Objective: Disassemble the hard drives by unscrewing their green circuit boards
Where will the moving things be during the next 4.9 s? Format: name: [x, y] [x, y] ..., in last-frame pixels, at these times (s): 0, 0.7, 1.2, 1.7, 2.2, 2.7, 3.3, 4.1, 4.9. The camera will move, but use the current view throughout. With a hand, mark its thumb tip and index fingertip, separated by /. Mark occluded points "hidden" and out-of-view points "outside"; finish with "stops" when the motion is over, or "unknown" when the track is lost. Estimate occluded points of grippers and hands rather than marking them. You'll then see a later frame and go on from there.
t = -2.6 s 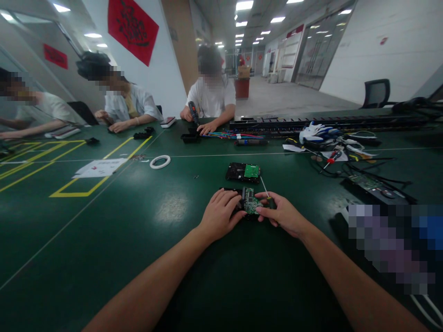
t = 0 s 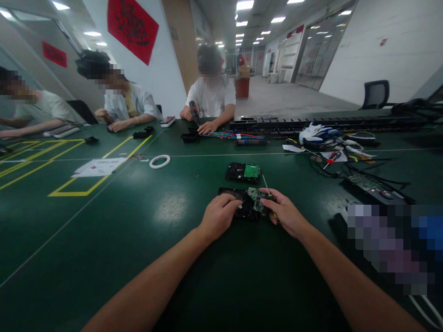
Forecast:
green circuit board: [258, 200] [258, 206] [258, 203] [254, 205] [253, 204] [253, 206] [251, 205] stops
screwdriver with yellow and black handle: [270, 200] [268, 199] [268, 197] [265, 196] [262, 196] [264, 197] [262, 197] [262, 197] [269, 201]
left hand: [235, 206]/[242, 202] [249, 223]/[253, 204] [249, 225]/[254, 204] [249, 221]/[251, 201] [248, 220]/[250, 199] [248, 220]/[250, 199] [249, 221]/[249, 198] [248, 223]/[252, 207] [248, 218]/[246, 196]
right hand: [261, 199]/[260, 188] [259, 203]/[259, 192] [260, 201]/[261, 191] [256, 201]/[257, 195] [257, 200]/[256, 195] [257, 199]/[256, 196] [256, 200]/[257, 197] [255, 201]/[258, 197] [254, 209]/[256, 195]

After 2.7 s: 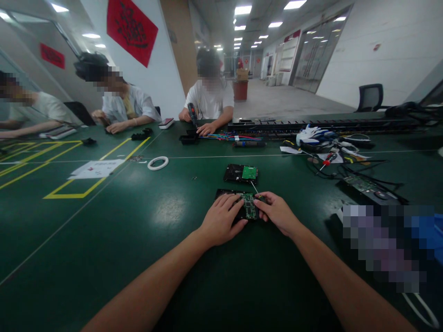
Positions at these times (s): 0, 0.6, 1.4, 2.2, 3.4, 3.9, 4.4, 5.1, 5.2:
green circuit board: [250, 207] [248, 206] [248, 207] [246, 204] [249, 195] [249, 199] [247, 203] stops
screwdriver with yellow and black handle: [261, 198] [259, 198] [259, 198] [266, 202] [274, 206] [273, 203] [269, 204] stops
left hand: [246, 221]/[247, 200] [246, 222]/[246, 199] [245, 224]/[250, 208] [245, 219]/[243, 197] [240, 217]/[240, 193] [233, 206]/[238, 195] [233, 206]/[240, 199] [227, 203]/[236, 197] [227, 204]/[237, 198]
right hand: [254, 200]/[254, 197] [253, 201]/[254, 198] [253, 202]/[255, 198] [252, 210]/[254, 196] [262, 194]/[255, 192] [258, 200]/[257, 194] [255, 203]/[254, 197] stops

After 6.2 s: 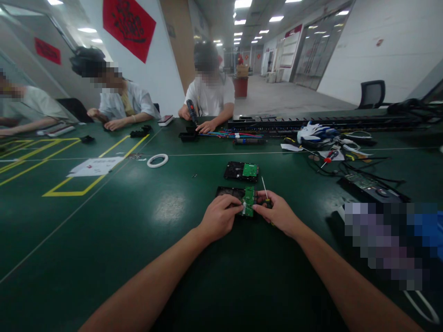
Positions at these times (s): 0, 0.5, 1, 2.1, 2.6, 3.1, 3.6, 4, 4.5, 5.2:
left hand: [235, 211]/[245, 208] [234, 211]/[245, 210] [248, 224]/[253, 210] [242, 219]/[240, 212] [238, 217]/[237, 213] [238, 216]/[236, 216] [239, 216]/[240, 210] [245, 220]/[251, 209] [245, 219]/[250, 209] [250, 227]/[251, 213]

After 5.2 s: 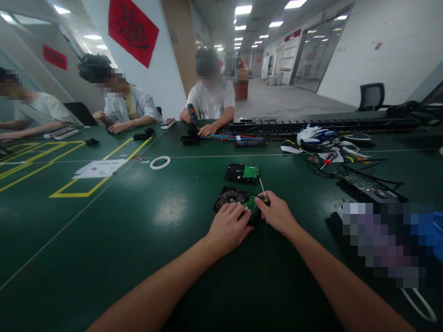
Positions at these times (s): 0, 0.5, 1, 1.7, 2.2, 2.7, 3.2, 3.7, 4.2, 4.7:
green circuit board: [253, 205] [254, 209] [249, 205] [247, 199] [244, 201] [240, 203] [238, 201] [235, 197] [235, 197] [232, 200]
black hard drive: [238, 200] [243, 200] [246, 196] [248, 191] [246, 194] [244, 195] [244, 193] [244, 192] [243, 193] [244, 198]
screwdriver with yellow and black handle: [266, 198] [269, 200] [266, 203] [267, 200] [267, 202] [264, 202] [267, 199] [271, 198] [274, 197] [276, 195]
left hand: [251, 227]/[252, 213] [247, 229]/[253, 214] [234, 216]/[246, 204] [237, 205]/[246, 197] [248, 214]/[242, 198] [245, 213]/[241, 193] [244, 214]/[242, 192] [241, 209]/[239, 190] [238, 211]/[239, 190] [233, 217]/[239, 196]
right hand: [256, 198]/[257, 198] [262, 198]/[267, 207] [259, 200]/[264, 211] [258, 199]/[257, 190] [257, 200]/[255, 197] [255, 201]/[252, 200] [258, 199]/[255, 196] [261, 197]/[259, 192] [263, 193]/[262, 189] [267, 191]/[265, 189]

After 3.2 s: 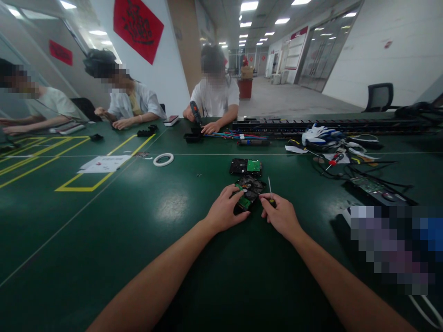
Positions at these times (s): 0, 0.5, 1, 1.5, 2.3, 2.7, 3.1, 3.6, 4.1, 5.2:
black hard drive: [248, 193] [248, 191] [247, 193] [248, 197] [255, 207] [255, 207] [255, 206] [255, 207] [255, 207] [254, 216]
screwdriver with yellow and black handle: [271, 199] [276, 198] [279, 197] [281, 195] [280, 193] [280, 193] [280, 193] [280, 194] [280, 194] [270, 203]
left hand: [248, 213]/[246, 192] [244, 208]/[243, 189] [242, 210]/[243, 189] [236, 216]/[243, 195] [210, 181]/[210, 173] [197, 176]/[198, 176] [197, 176]/[198, 177] [200, 175]/[201, 175] [199, 175]/[201, 176] [256, 194]/[256, 193]
right hand: [262, 198]/[259, 196] [265, 197]/[264, 192] [268, 193]/[266, 189] [271, 191]/[270, 189] [271, 191]/[267, 190] [270, 192]/[267, 191] [271, 191]/[268, 191] [271, 192]/[267, 191] [271, 192]/[267, 192] [260, 202]/[257, 197]

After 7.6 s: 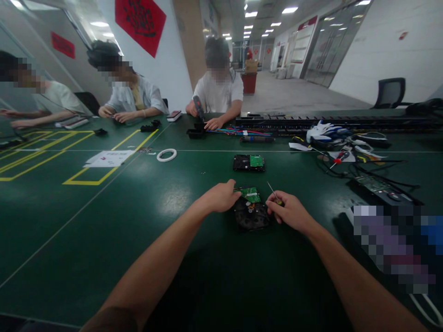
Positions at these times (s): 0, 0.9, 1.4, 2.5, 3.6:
green circuit board: [250, 195] [256, 195] [256, 203] [256, 211] [257, 211]
screwdriver with yellow and black handle: [277, 198] [284, 193] [283, 193] [275, 195] [291, 190]
left hand: [240, 193]/[236, 185] [264, 219]/[256, 191] [233, 216]/[257, 201] [239, 220]/[262, 208] [240, 220]/[262, 206]
right hand: [267, 202]/[268, 203] [270, 191]/[272, 194] [269, 194]/[270, 195] [265, 198]/[267, 200] [287, 191]/[284, 193]

